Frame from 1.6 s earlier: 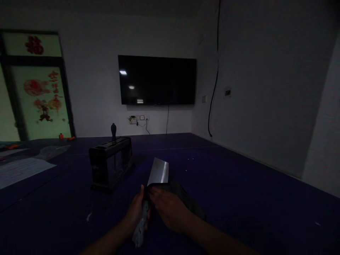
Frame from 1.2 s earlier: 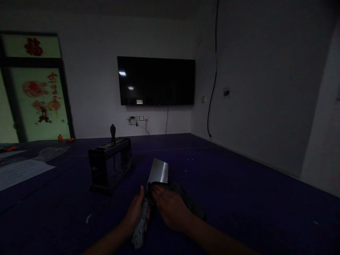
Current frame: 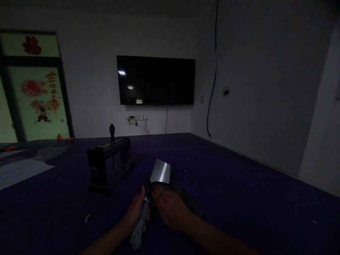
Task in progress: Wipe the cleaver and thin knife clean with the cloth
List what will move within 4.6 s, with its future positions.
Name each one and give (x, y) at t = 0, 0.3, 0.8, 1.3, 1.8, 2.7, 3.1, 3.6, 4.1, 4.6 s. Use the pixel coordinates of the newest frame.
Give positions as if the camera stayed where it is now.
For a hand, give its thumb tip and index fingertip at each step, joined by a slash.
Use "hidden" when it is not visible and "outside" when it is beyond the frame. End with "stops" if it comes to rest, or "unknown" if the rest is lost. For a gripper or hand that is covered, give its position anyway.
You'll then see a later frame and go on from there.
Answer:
left hand: (145, 186)/(156, 206) (145, 186)/(154, 208) (145, 186)/(155, 207) (144, 187)/(151, 211) (144, 187)/(155, 206) (146, 188)/(155, 207) (147, 188)/(157, 208) (146, 188)/(154, 208) (147, 189)/(157, 208) (149, 189)/(157, 209)
right hand: (158, 206)/(150, 193) (155, 211)/(145, 197) (155, 212)/(143, 198) (157, 207)/(146, 194) (162, 197)/(155, 185) (158, 203)/(148, 190) (160, 199)/(151, 187) (168, 191)/(161, 179) (164, 194)/(156, 182) (160, 201)/(149, 189)

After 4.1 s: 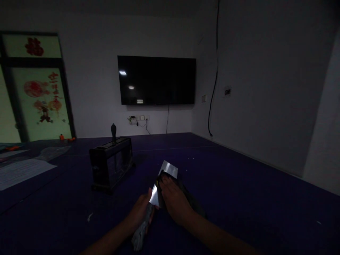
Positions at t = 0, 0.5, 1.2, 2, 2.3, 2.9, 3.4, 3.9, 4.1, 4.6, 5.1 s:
steel cleaver with gray handle: (158, 186) (164, 176) (158, 186) (159, 191) (159, 189) (161, 188) (160, 190) (160, 191) (160, 191) (163, 190) (161, 192)
left hand: (148, 189)/(158, 207) (150, 189)/(158, 208) (148, 188)/(158, 206) (151, 189)/(158, 212) (151, 189)/(158, 211) (150, 188)/(158, 209) (152, 190)/(159, 212) (153, 191)/(159, 211) (153, 190)/(158, 212) (153, 191)/(159, 211) (155, 192)/(159, 212)
right hand: (165, 194)/(157, 182) (161, 201)/(150, 189) (166, 187)/(162, 177) (162, 195)/(154, 182) (164, 190)/(158, 179) (171, 183)/(168, 172) (166, 187)/(162, 175) (162, 193)/(155, 180) (163, 189)/(159, 177) (171, 181)/(170, 170) (166, 188)/(160, 177)

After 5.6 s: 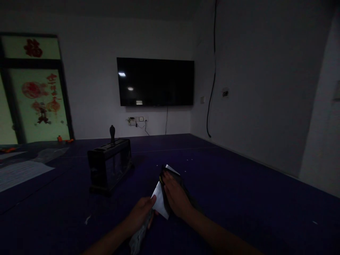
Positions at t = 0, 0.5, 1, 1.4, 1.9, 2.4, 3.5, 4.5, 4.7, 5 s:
steel cleaver with gray handle: (160, 193) (162, 193) (161, 194) (160, 191) (163, 192) (163, 197) (160, 191) (163, 181) (162, 181) (162, 184)
dark gray cloth with yellow patch: (181, 186) (184, 185) (181, 183) (182, 184) (187, 176) (189, 186) (188, 188) (184, 196) stops
left hand: (155, 195)/(157, 214) (154, 194)/(157, 214) (156, 197)/(157, 214) (155, 196)/(157, 212) (156, 197)/(158, 212) (161, 207)/(160, 217) (158, 200)/(157, 212) (156, 200)/(156, 210) stops
right hand: (165, 187)/(160, 176) (173, 181)/(170, 171) (168, 186)/(163, 174) (171, 186)/(165, 173) (177, 181)/(173, 169) (170, 181)/(165, 171) (170, 184)/(164, 175) (159, 205)/(152, 193) (158, 207)/(151, 196) (158, 214)/(150, 203)

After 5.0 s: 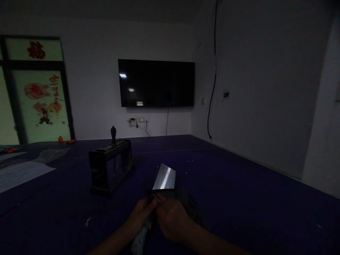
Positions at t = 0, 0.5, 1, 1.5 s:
steel cleaver with gray handle: (163, 186) (162, 187) (160, 187) (152, 186)
left hand: (155, 201)/(157, 211) (156, 202)/(157, 204) (154, 202)/(153, 203) (149, 198)/(149, 204)
right hand: (158, 216)/(151, 206) (157, 219)/(148, 208) (156, 222)/(148, 211) (156, 222)/(145, 207)

